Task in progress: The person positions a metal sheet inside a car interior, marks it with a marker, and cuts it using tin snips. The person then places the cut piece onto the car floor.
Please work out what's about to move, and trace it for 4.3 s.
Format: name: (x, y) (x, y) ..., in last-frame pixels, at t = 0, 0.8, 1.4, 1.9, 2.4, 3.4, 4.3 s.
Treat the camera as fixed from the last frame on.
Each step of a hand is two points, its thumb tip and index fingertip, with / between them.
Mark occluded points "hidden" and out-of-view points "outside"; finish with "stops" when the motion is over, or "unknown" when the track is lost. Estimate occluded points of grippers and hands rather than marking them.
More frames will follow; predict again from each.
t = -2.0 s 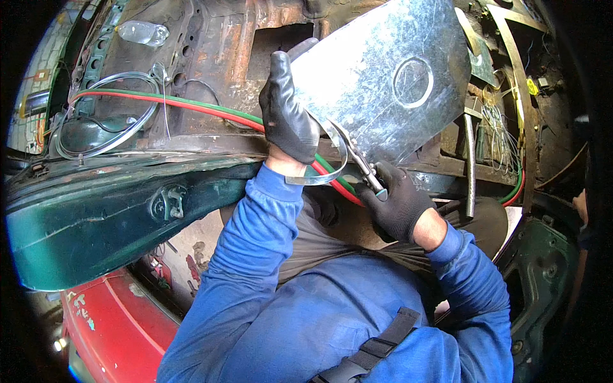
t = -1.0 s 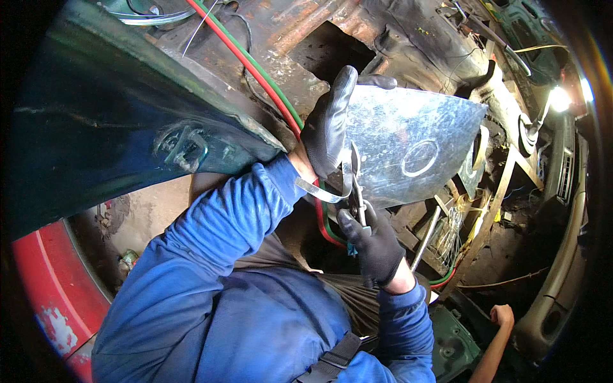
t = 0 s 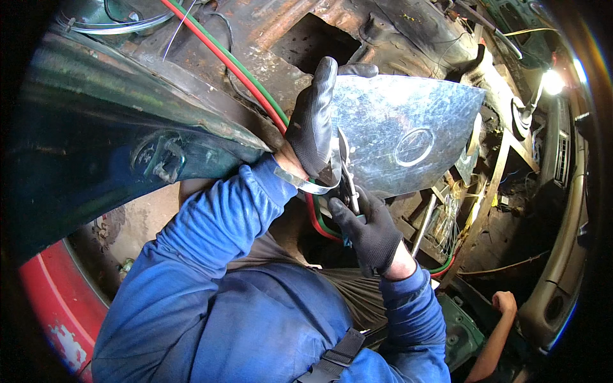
tin snips with teal handles: (351, 187) (346, 189) (341, 182) (339, 183) (333, 186) (341, 188) (337, 184)
left hand: (323, 58)/(372, 73) (318, 61)/(371, 73) (318, 62)/(363, 70) (326, 62)/(365, 72) (322, 64)/(354, 69) (326, 64)/(365, 74) (315, 57)/(359, 69)
right hand: (330, 205)/(331, 195) (330, 207)/(332, 204) (330, 203)/(331, 197) (327, 202)/(333, 194) (323, 223)/(334, 189) (335, 225)/(342, 197) (324, 213)/(330, 196)

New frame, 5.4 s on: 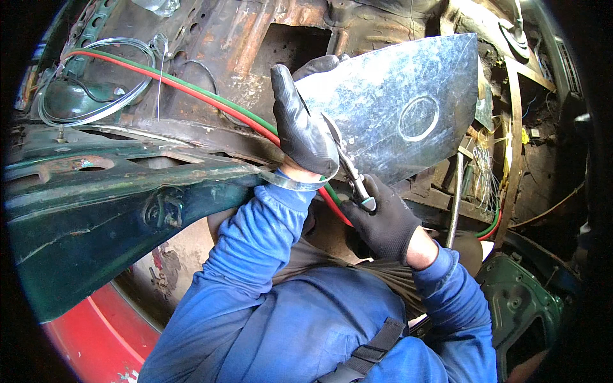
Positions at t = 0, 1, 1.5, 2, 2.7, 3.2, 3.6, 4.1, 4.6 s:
tin snips with teal handles: (353, 175) (350, 172) (355, 168) (346, 166) (347, 162) (346, 165) (350, 151) (352, 149) (336, 140)
left hand: (270, 73)/(328, 58) (261, 77)/(329, 60) (262, 80)/(331, 62) (265, 82)/(332, 64) (260, 78)/(329, 58) (262, 79)/(331, 62) (276, 68)/(333, 58) (287, 70)/(336, 54) (279, 65)/(330, 54)
right hand: (344, 205)/(352, 192) (337, 199)/(349, 190) (339, 197)/(349, 187) (339, 194)/(349, 185) (339, 189)/(344, 181) (340, 188)/(341, 180) (337, 179)/(338, 176) (342, 180)/(340, 173) (332, 163)/(335, 162)

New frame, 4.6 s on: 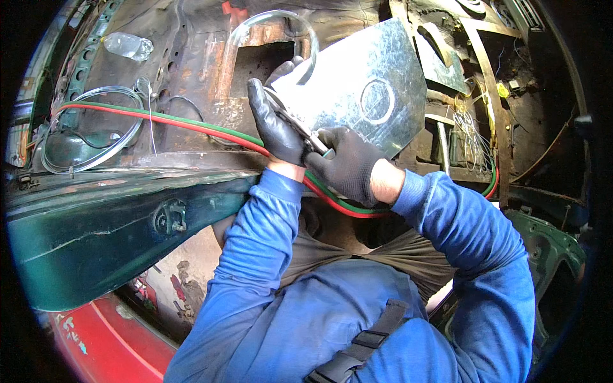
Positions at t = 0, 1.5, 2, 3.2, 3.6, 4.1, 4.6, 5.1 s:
galvanized metal sheet with embossed circle: (354, 91) (383, 130) (396, 117) (279, 21) (251, 63) (251, 75) (257, 72) (256, 73)
tin snips with teal handles: (310, 138) hidden hidden hidden hidden (430, 120) stops
left hand: (246, 84)/(287, 64) (315, 144)/(320, 128) (323, 146)/(324, 141) (321, 127)/(325, 117) (339, 139)/(346, 137) (339, 139)/(351, 143) stops
right hand: (311, 158)/(315, 158) (430, 105)/(434, 100) (439, 97)/(446, 98) (358, 53)/(345, 38) (286, 61)/(289, 66) (282, 84)/(295, 86) (288, 84)/(302, 92) (283, 89)/(307, 91)

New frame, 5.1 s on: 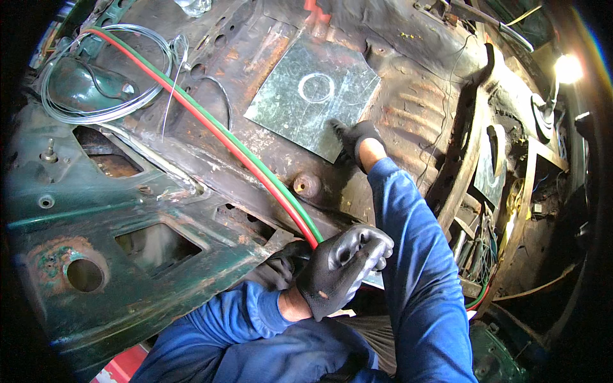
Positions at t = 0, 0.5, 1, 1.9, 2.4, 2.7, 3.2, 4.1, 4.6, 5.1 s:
galvanized metal sheet with embossed circle: (312, 97) (312, 95) (309, 91) (306, 92) (308, 95) (308, 95) (324, 77) (314, 82) (315, 79) (315, 77)
left hand: (378, 244)/(387, 247) (385, 248)/(392, 246) (381, 246)/(390, 249) (387, 245)/(394, 245) (473, 155)/(465, 134) (418, 52)/(395, 42) (324, 66)/(307, 54) (312, 121)/(308, 83) (288, 114)/(308, 83) (287, 114)/(303, 86)
right hand: (331, 124)/(352, 134) (334, 125)/(352, 132) (329, 120)/(348, 121) (341, 120)/(351, 130) (402, 205)/(410, 181) (409, 210)/(407, 187) (385, 224)/(397, 191) (402, 212)/(422, 181) (331, 184)/(338, 153) (306, 142)/(315, 110)

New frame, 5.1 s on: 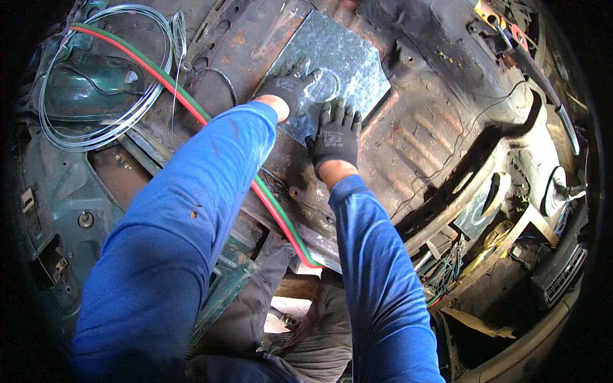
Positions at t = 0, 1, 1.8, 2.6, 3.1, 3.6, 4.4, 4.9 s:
galvanized metal sheet with embossed circle: (328, 79) (313, 82) (320, 82) (320, 81) (322, 78) (322, 78) (336, 75) (336, 85)
left hand: (297, 101)/(318, 71) (261, 72)/(272, 56) (270, 100)/(258, 83) (267, 100)/(254, 83) (266, 99)/(255, 84) (266, 101)/(254, 81) (337, 89)/(330, 47) (336, 92)/(327, 46)
right hand: (311, 135)/(326, 102) (309, 116)/(327, 77) (326, 122)/(323, 83) (317, 112)/(321, 80) (320, 114)/(320, 81) (314, 118)/(320, 81) (309, 125)/(315, 106) (410, 254)/(413, 249)

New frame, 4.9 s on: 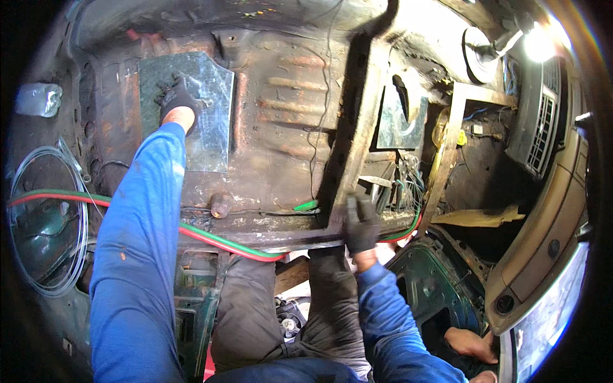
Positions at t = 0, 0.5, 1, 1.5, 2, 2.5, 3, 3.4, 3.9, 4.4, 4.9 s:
tin snips with teal handles: (385, 196) (386, 198) (358, 202) (221, 75) (214, 71) (213, 71) (213, 74) (215, 75) (217, 80) (219, 83) (222, 85)
left hand: (204, 104)/(174, 73) (199, 103)/(174, 72) (211, 103)/(178, 73) (216, 101)/(180, 70) (200, 104)/(177, 74) (204, 103)/(176, 74) (211, 101)/(178, 73) stops
right hand: (349, 202)/(350, 195) (376, 197)/(388, 192) (350, 213)/(352, 196) (222, 99)/(226, 81) (212, 82)/(217, 70) (211, 84)/(216, 69) (209, 86)/(218, 79) (211, 90)/(220, 90) (219, 94)/(223, 78) (221, 95)/(225, 79) (225, 97)/(227, 84)

